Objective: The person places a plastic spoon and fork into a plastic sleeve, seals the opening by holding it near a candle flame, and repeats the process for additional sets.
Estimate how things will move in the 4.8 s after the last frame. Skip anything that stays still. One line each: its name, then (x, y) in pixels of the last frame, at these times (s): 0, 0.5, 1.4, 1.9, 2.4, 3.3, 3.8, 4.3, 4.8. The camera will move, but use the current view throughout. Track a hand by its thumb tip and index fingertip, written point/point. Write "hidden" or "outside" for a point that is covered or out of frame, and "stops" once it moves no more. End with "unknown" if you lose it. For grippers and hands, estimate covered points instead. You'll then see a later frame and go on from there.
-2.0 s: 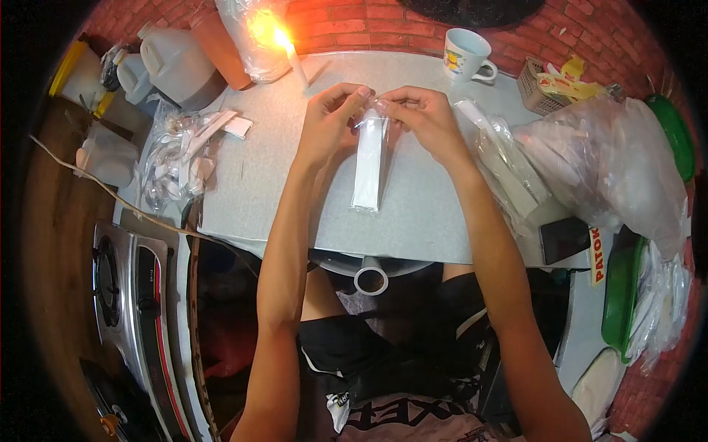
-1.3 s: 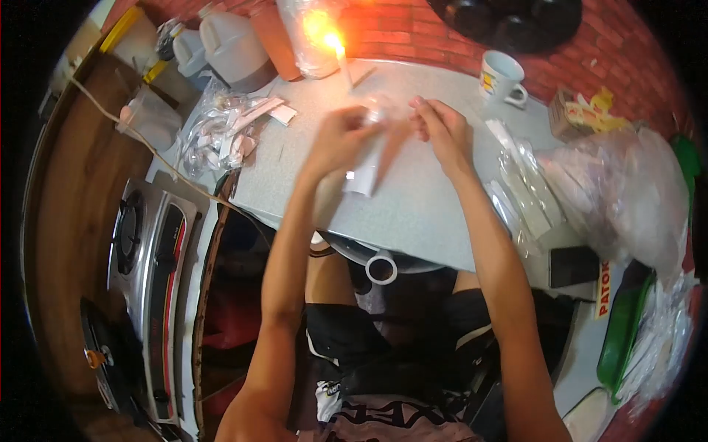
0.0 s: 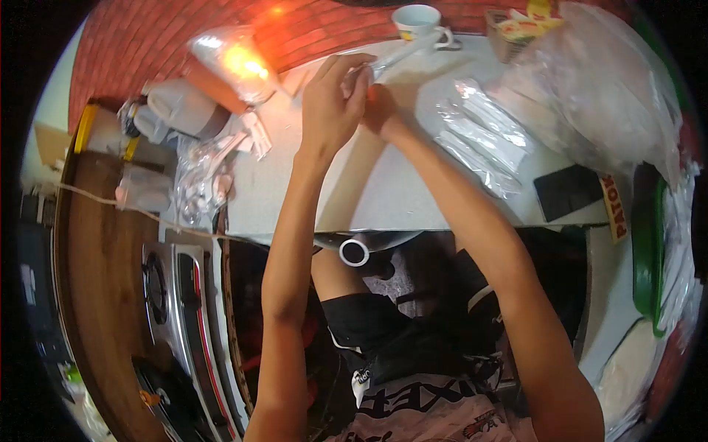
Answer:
clear sleeve with white spoon and tapered napkin: (396, 57) (315, 124) (303, 108) (307, 164) (316, 172) (321, 173) (325, 175) stops
left hand: (367, 73)/(370, 60) (283, 129)/(283, 113) (261, 132)/(268, 126) (300, 133)/(304, 129) (322, 145)/(321, 132) (312, 136)/(318, 136) (312, 137)/(316, 133) (308, 138)/(312, 133) (317, 138)/(317, 129)
right hand: (344, 92)/(345, 92) (331, 117)/(333, 116) (331, 108)/(326, 109) (317, 128)/(318, 133) (321, 115)/(323, 108) (318, 122)/(315, 112) (322, 131)/(320, 128) (329, 132)/(323, 132) (341, 131)/(332, 136)

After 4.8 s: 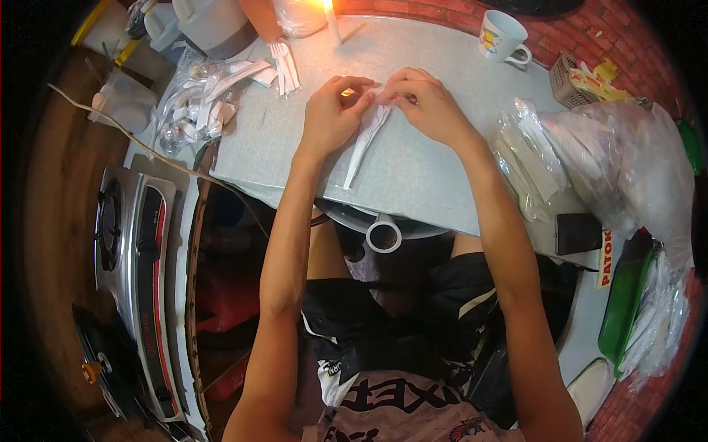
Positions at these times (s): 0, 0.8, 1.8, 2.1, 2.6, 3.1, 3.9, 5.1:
clear sleeve with white spoon and tapered napkin: (367, 137) (371, 138) (369, 131) (372, 130) (373, 129) (373, 131) (376, 129) (382, 111)
left hand: (370, 95)/(369, 85) (370, 93)/(368, 83) (373, 100)/(371, 98) (372, 101)/(372, 100) (370, 102)/(371, 98) (371, 103)/(371, 98) (369, 98)/(370, 93) (363, 84)/(363, 76)
right hand: (399, 98)/(385, 99) (385, 107)/(388, 100) (390, 80)/(383, 79) (398, 73)/(393, 71) (394, 82)/(384, 77) (383, 85)/(380, 84) (378, 88)/(375, 89) (371, 94)/(373, 109)

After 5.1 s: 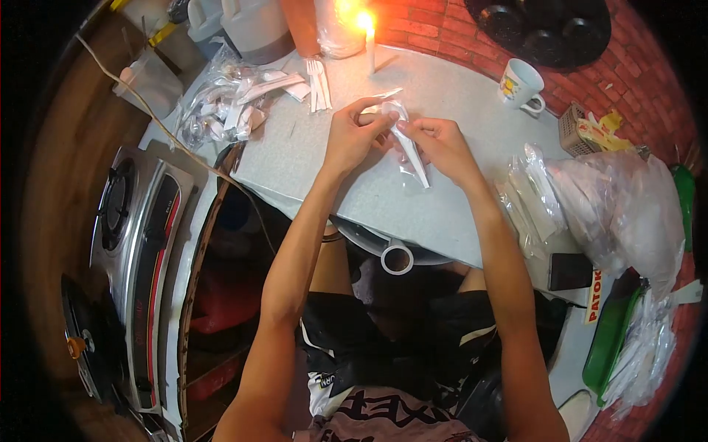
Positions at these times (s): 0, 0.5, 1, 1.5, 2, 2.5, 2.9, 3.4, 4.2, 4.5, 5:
clear sleeve with white spoon and tapered napkin: (408, 144) (408, 147) (411, 146) (412, 147) (404, 79) (394, 61) (389, 60) (377, 64) (379, 58) (387, 55) (376, 60)
left hand: (395, 116)/(395, 108) (383, 104)/(387, 110) (390, 106)/(391, 108) (366, 92)/(376, 100) (390, 77)/(392, 86) (405, 97)/(399, 101) (403, 100)/(399, 100) (400, 102)/(392, 104) (403, 99)/(396, 97) stops
right hand: (401, 126)/(400, 140) (396, 132)/(397, 144) (404, 115)/(397, 135) (397, 122)/(395, 134) (390, 47)/(387, 61) (381, 34)/(380, 47) (377, 33)/(376, 47) (366, 39)/(366, 53) (362, 34)/(362, 48) (372, 30)/(371, 42) (362, 36)/(360, 50)

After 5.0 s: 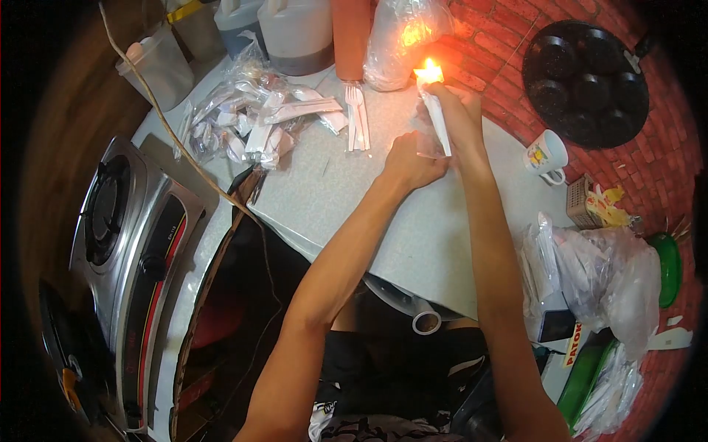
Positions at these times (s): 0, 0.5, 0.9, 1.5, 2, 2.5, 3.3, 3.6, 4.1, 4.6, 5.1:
clear sleeve with white spoon and tapered napkin: (436, 115) (475, 160) (473, 184) (465, 179) (469, 188) (471, 190) (464, 198) (462, 198) (462, 196) (419, 157) (345, 146)
left hand: (447, 157)/(438, 155) (451, 143)/(445, 148) (488, 169)/(480, 163) (473, 155)/(470, 149) (481, 172)/(479, 163) (480, 175)/(478, 165) (482, 184)/(482, 176) (480, 184)/(480, 176) (478, 183)/(479, 176) (433, 132)/(429, 124) (294, 71)/(274, 53)
right hand: (428, 85)/(421, 98) (484, 126)/(476, 145) (487, 161)/(476, 174) (491, 159)/(478, 161) (511, 161)/(499, 159) (520, 158)/(500, 167) (503, 164)/(491, 163) (501, 163)/(487, 168) (510, 158)/(493, 161) (491, 159)/(473, 168) (482, 164)/(468, 173)

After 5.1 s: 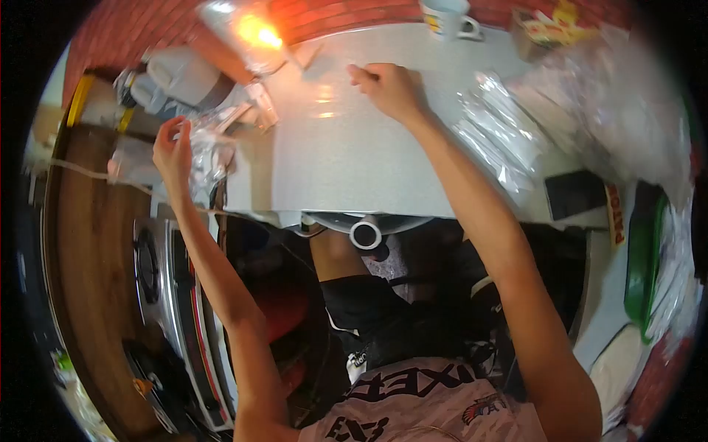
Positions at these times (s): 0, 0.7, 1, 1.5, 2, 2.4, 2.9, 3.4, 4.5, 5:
clear sleeve with white fork, spoon and napkin: (490, 160) (502, 164) (488, 107) (322, 69) (324, 74) (330, 72) (334, 75) (322, 81) (316, 82) (308, 79)
left hand: (183, 120)/(171, 117) (486, 154)/(497, 143) (477, 121)/(471, 108) (320, 68)/(321, 65) (314, 73)/(323, 72) (327, 78)/(330, 69) (332, 79)/(335, 68) (326, 78)/(337, 69) (304, 78)/(335, 67) (297, 71)/(316, 67)
right hand: (351, 69)/(359, 83) (352, 73)/(361, 83) (360, 84)/(370, 81) (360, 53)/(358, 75) (347, 90)/(344, 86) (344, 86)/(342, 83) (344, 90)/(346, 84) (346, 89)/(343, 89) (344, 75)/(350, 90) (355, 68)/(359, 78)

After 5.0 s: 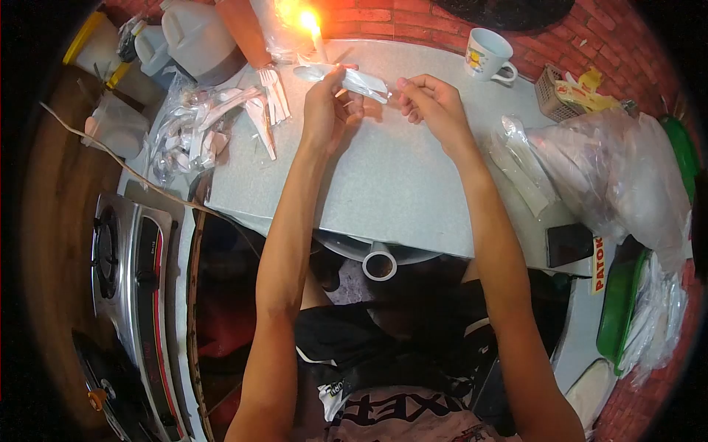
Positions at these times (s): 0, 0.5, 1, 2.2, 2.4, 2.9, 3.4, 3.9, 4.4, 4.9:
clear sleeve with white fork, spoon and napkin: (346, 80) (342, 80) (370, 110) (366, 86) (363, 92) (369, 121) (391, 166) (392, 163) (390, 158) (387, 155)
left hand: (337, 66)/(356, 69) (337, 68)/(359, 70) (360, 76)/(381, 76) (377, 88)/(367, 80) (371, 94)/(363, 87) (378, 84)/(403, 110) (384, 95)/(385, 89) (386, 109)/(387, 99) (377, 105)/(382, 98) (376, 102)/(380, 95)
right hand: (401, 82)/(399, 94) (390, 102)/(394, 101) (390, 94)/(390, 92) (390, 90)/(398, 93) (412, 86)/(421, 91) (408, 75)/(407, 75) (386, 115)/(385, 113) (398, 101)/(395, 97) (398, 104)/(395, 90) (396, 106)/(392, 89)

